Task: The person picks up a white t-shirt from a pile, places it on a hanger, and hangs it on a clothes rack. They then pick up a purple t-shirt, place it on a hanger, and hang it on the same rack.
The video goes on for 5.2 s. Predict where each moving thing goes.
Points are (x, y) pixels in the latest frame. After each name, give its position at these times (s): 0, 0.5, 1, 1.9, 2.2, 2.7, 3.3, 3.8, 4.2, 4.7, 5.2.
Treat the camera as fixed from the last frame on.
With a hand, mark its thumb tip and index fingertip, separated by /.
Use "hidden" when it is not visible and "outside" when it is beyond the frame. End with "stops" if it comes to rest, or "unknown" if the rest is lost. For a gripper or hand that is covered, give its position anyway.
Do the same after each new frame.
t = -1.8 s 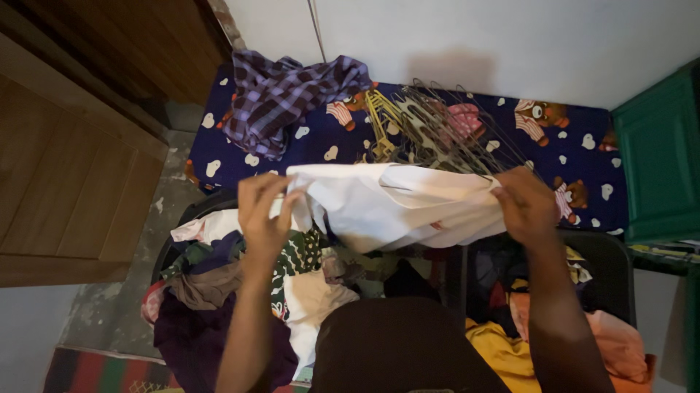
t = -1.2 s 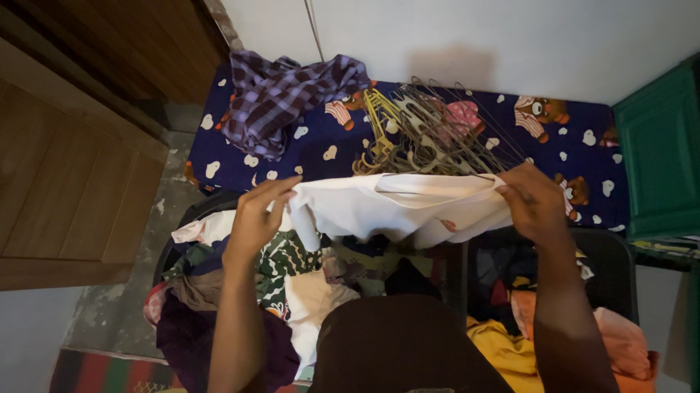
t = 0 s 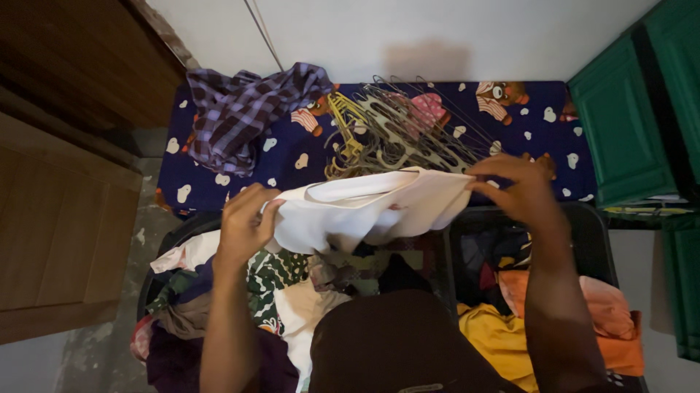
white t-shirt with wire hanger: (370, 207) (364, 208) (368, 210) (371, 209) (376, 214) (368, 213) (384, 216) (406, 236) (440, 240) (503, 311) (554, 383)
left hand: (280, 199)/(278, 195) (278, 200)/(276, 198) (286, 203)/(282, 193) (268, 200)/(277, 187) (273, 203)/(283, 190) (257, 207)/(266, 192) (289, 209)/(295, 203) (306, 223)/(302, 207) (327, 228)/(326, 212) (396, 254)/(400, 243) (448, 277)/(451, 277)
right hand: (470, 188)/(473, 173) (460, 179)/(459, 170) (448, 182)/(449, 170) (453, 183)/(457, 178) (456, 181)/(457, 177) (453, 188)/(457, 184) (468, 197)/(471, 189) (515, 234)/(516, 227) (561, 279)/(567, 270) outside/(662, 392) outside

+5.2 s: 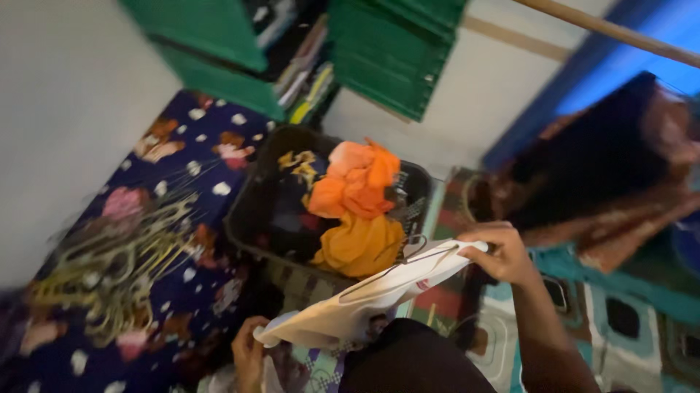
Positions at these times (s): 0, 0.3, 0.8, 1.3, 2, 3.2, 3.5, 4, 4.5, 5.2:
white t-shirt with wire hanger: (361, 300) (402, 283) (495, 259) (560, 260) (600, 186) (586, 179) (572, 181) (496, 179) (496, 179) hidden
left hand: (263, 329)/(266, 323) (294, 310)/(292, 302) (328, 278)/(327, 272) (341, 269)/(344, 267) (362, 258)/(364, 257) (372, 256)/(373, 257) (359, 262)/(361, 263) (302, 315)/(302, 313) (259, 373)/(258, 371) outside
right hand: (463, 250)/(459, 241) (514, 257)/(514, 246) (643, 282)/(649, 274) (654, 267)/(656, 270) (646, 191)/(655, 192) (631, 181)/(629, 178) (600, 191)/(627, 183) (411, 222)/(413, 210) (303, 307)/(304, 303) (246, 328)/(249, 328)

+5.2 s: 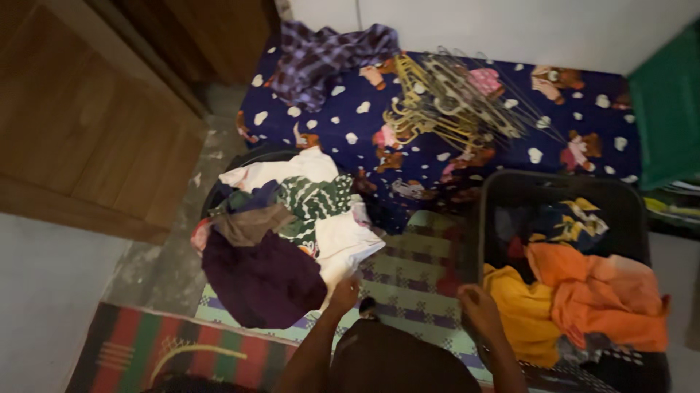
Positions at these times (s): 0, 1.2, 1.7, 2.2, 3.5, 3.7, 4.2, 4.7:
dark purple t-shirt: (262, 278) (257, 253) (248, 244) (302, 218) (278, 222) (287, 213) (310, 152) (321, 177)
left hand: (369, 279)/(364, 276) (299, 261)/(293, 256) (345, 207)/(339, 198) (401, 228)/(400, 218) (320, 183)/(329, 179) (324, 171)/(334, 164) (252, 161)/(265, 136) (251, 191)/(251, 195)
right hand: (459, 291)/(456, 291) (419, 222)/(417, 221) (381, 202)/(371, 211) (385, 164)/(367, 166) (376, 151)/(371, 152) (369, 221)/(361, 199) (365, 216)/(366, 201) (399, 179)/(387, 168)

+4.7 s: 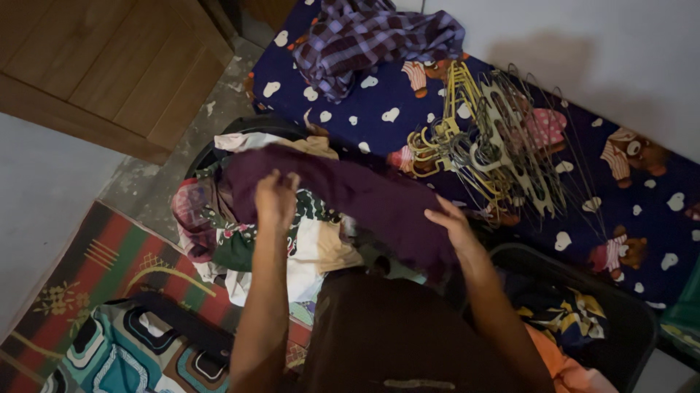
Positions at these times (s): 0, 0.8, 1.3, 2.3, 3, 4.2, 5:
dark purple t-shirt: (355, 199) (348, 199) (349, 203) (335, 197) (347, 206) (347, 207) (357, 202)
left hand: (277, 170)/(276, 175) (366, 206)/(378, 207) (314, 202)/(301, 196) (390, 234)/(381, 222) (345, 200)/(346, 196) (296, 181)/(299, 177) (355, 194)/(360, 189)
right hand: (431, 214)/(422, 196) (407, 221)/(403, 194) (417, 186)/(410, 177) (383, 208)/(384, 179) (409, 216)/(414, 189) (423, 212)/(411, 195) (420, 206)/(417, 183)

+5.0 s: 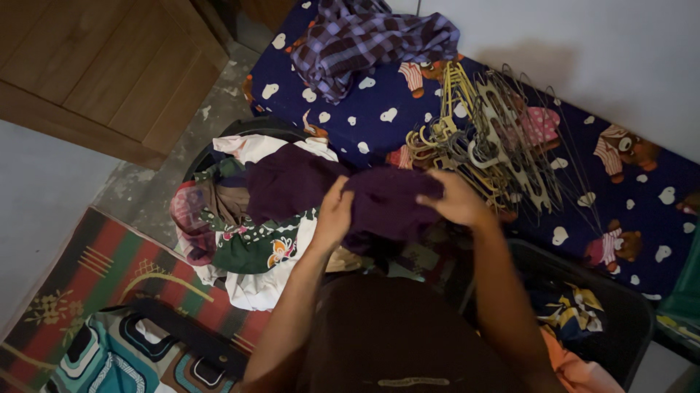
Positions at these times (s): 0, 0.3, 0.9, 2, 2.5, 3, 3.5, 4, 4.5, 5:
dark purple t-shirt: (355, 199) (348, 194) (331, 193) (349, 201) (356, 201) (338, 199) (330, 205) (331, 198) (346, 200) (342, 198)
left hand: (353, 190)/(359, 186) (341, 184)/(348, 168) (306, 183)/(319, 169) (380, 227)/(357, 200) (346, 188)/(354, 176) (325, 179)/(336, 170) (278, 175)/(299, 165) (318, 173)/(341, 169) (317, 181)/(344, 173) (320, 181)/(345, 173)
right hand: (418, 202)/(416, 179) (406, 193)/(405, 183) (381, 211)/(376, 204) (422, 173)/(402, 172) (417, 174)/(423, 163) (381, 210)/(372, 212) (459, 212)/(456, 208) (369, 215)/(358, 205) (373, 198)/(376, 194) (362, 207)/(361, 188)

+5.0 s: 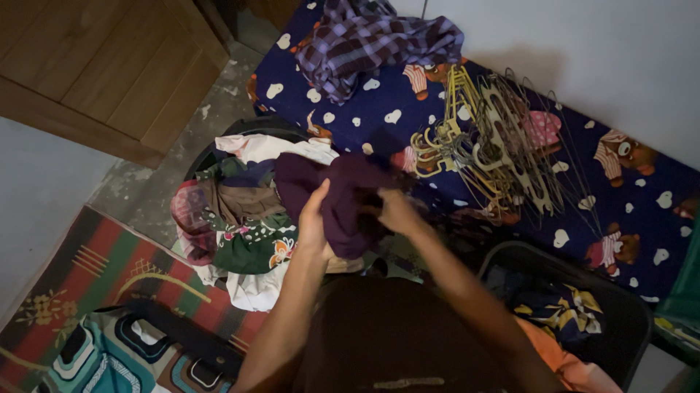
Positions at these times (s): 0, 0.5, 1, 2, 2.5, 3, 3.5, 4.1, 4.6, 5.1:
dark purple t-shirt: (345, 200) (337, 207) (369, 208) (358, 219) (351, 219) (377, 203) (363, 211) (363, 207) (377, 212) (385, 209)
left hand: (324, 183)/(349, 175) (248, 173)/(269, 167) (310, 190)/(298, 185) (337, 185)/(347, 176) (327, 179)/(344, 174) (304, 168)/(291, 159) (390, 202)/(381, 188) (308, 162)/(311, 152) (317, 181)/(322, 167) (341, 184)/(327, 169)
right hand: (364, 209)/(363, 190) (411, 181)/(411, 179) (429, 160)/(421, 160) (387, 217)/(386, 199) (377, 218)/(376, 210) (456, 157)/(441, 162) (412, 177)/(404, 176) (443, 192)/(439, 174) (428, 178)/(423, 180) (447, 174)/(436, 162)

